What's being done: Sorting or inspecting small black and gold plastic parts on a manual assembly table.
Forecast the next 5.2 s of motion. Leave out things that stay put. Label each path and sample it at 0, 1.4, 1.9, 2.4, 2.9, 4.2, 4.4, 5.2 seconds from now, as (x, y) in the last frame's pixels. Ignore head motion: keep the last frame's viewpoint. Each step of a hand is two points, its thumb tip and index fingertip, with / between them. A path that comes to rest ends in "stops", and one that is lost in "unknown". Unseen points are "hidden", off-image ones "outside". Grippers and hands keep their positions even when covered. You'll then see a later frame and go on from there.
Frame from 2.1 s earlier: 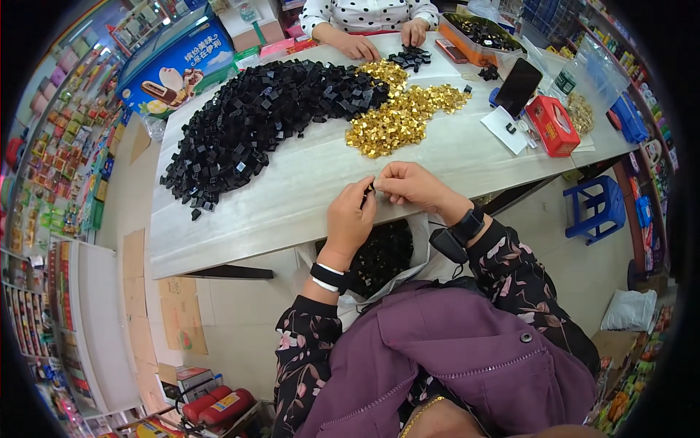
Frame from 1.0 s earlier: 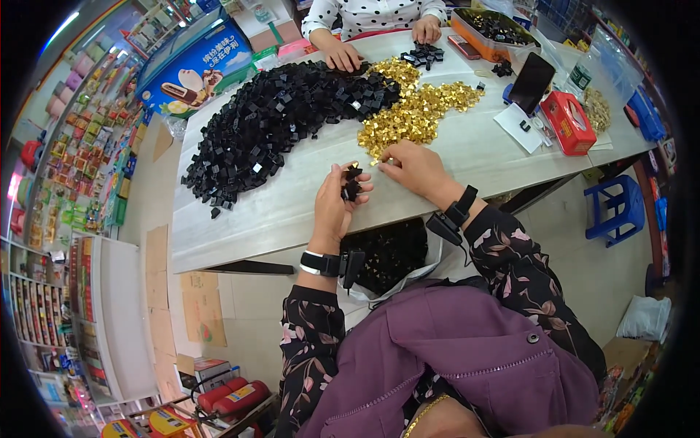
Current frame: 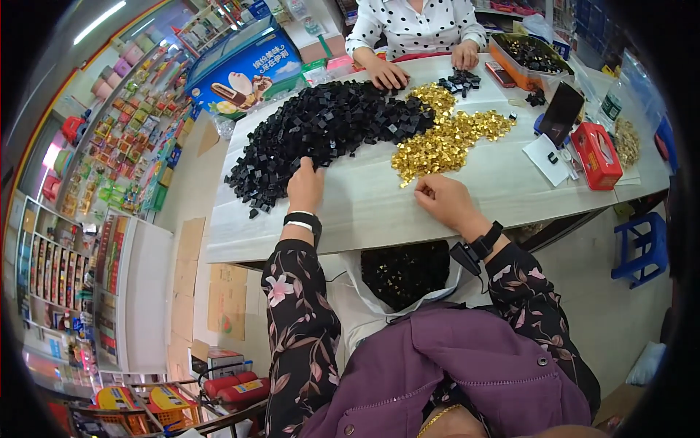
small black plastic part: hidden (406, 212) (380, 200) (397, 205) (401, 207) (407, 229) hidden hidden
left hand: (322, 169)/(309, 161) (409, 211)/(410, 200) (390, 197)/(388, 187) (406, 204)/(405, 191) (406, 209)/(410, 198) (408, 226)/(413, 221) (415, 269)/(418, 259) (343, 188)/(341, 182)
right hand: (419, 194)/(424, 192) (413, 201)/(419, 206) (406, 191)/(410, 183) (412, 190)/(413, 196) (418, 195)/(421, 204) (433, 183)/(437, 179) stops

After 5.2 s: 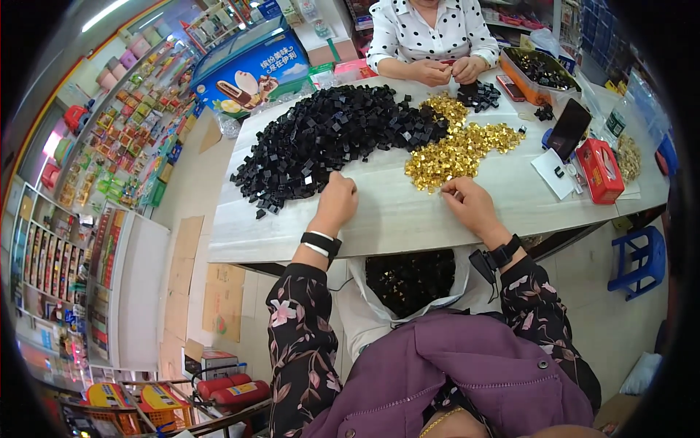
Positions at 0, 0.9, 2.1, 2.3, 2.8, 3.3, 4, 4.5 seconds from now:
small black plastic part: hidden (416, 219) (402, 211) (401, 213) (407, 212) (408, 213) (413, 213) (416, 214)
left hand: (352, 194)/(351, 188) (420, 224)/(420, 214) (413, 214)/(408, 207) (410, 212)/(405, 201) (410, 216)/(409, 205) (412, 218)/(412, 207) (414, 217)/(415, 207) (419, 220)/(421, 210)
right hand: (447, 196)/(449, 191) (429, 217)/(426, 213) (442, 198)/(446, 194) (448, 196)/(452, 195) (440, 205)/(444, 204) (443, 206)/(447, 203) (445, 203)/(449, 199) (428, 212)/(427, 208)

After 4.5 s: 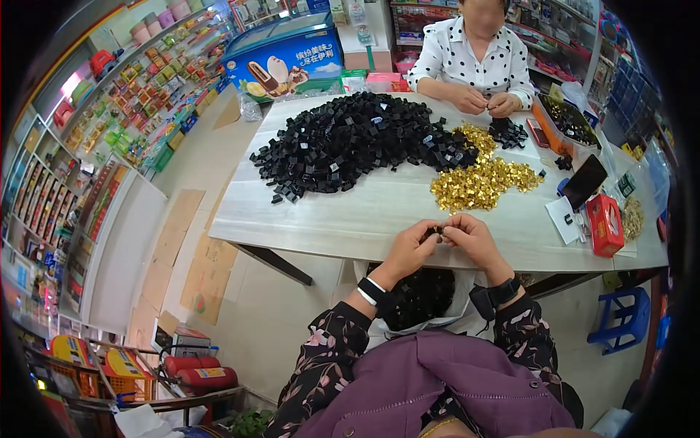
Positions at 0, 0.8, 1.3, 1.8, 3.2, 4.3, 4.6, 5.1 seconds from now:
small black plastic part: (434, 231) (415, 217) (416, 221) (406, 217) hidden hidden hidden hidden
small black plastic part: hidden hidden hidden hidden (376, 199) (434, 239) stops
left hand: (436, 238)/(439, 228) (425, 223)/(425, 213) (427, 226)/(425, 215) (414, 219)/(417, 212) (382, 204)/(373, 196) (438, 244)/(439, 233) stops
right hand: (447, 231)/(446, 228) (454, 216)/(457, 212) (459, 219)/(462, 217) (447, 229)/(447, 225) (446, 237)/(445, 231) (451, 239)/(447, 235) (448, 238)/(446, 236) (443, 236)/(444, 243)

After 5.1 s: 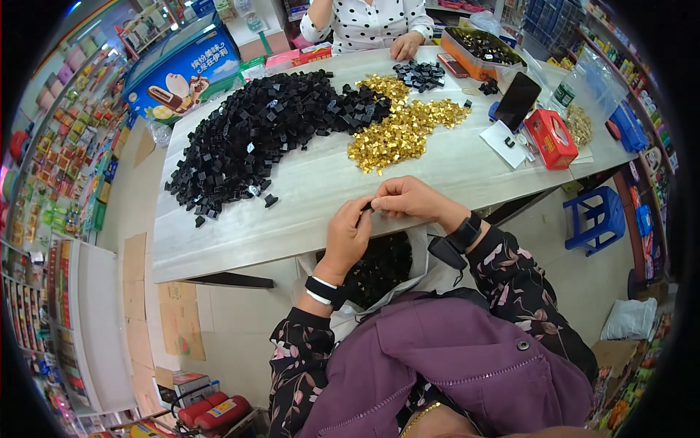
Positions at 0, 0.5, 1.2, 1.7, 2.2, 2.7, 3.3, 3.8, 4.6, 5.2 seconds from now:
small black plastic part: (366, 207) (348, 199) (360, 203) (361, 204) (366, 204) (337, 195) hidden hidden hidden hidden
small black plastic part: (270, 200) (270, 200) (270, 200) (270, 200) (270, 200) (270, 200) (274, 194) (307, 195) (367, 190) (368, 196)
left hand: (369, 211)/(373, 198) (359, 201)/(356, 193) (367, 206)/(368, 193) (367, 207)/(368, 194) (370, 207)/(370, 194) (336, 198)/(340, 192) (281, 197)/(270, 193) (311, 202)/(306, 196) (372, 193)/(370, 183) (365, 199)/(367, 189)
right hand: (376, 201)/(379, 207) (386, 180)/(389, 176) (372, 192)/(371, 193) (375, 191)/(375, 196) (377, 197)/(381, 203) (373, 187)/(376, 191) (381, 180)/(379, 174) (401, 181)/(400, 173) (401, 178)/(398, 173) (372, 186)/(362, 183)

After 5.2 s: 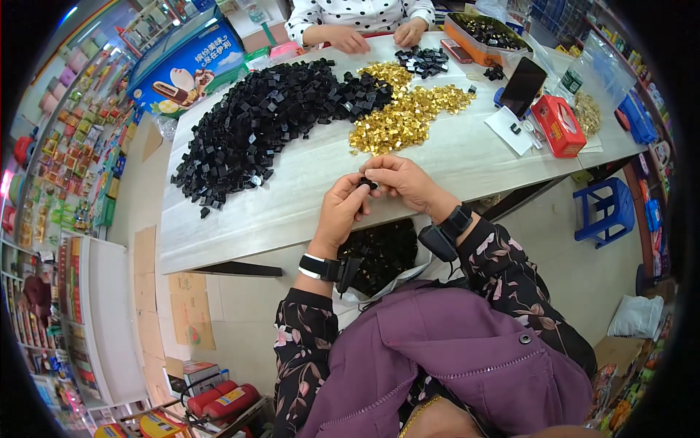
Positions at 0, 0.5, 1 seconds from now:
right hand: (371, 174)/(362, 172) (377, 175)/(376, 176) (382, 184)/(387, 187)

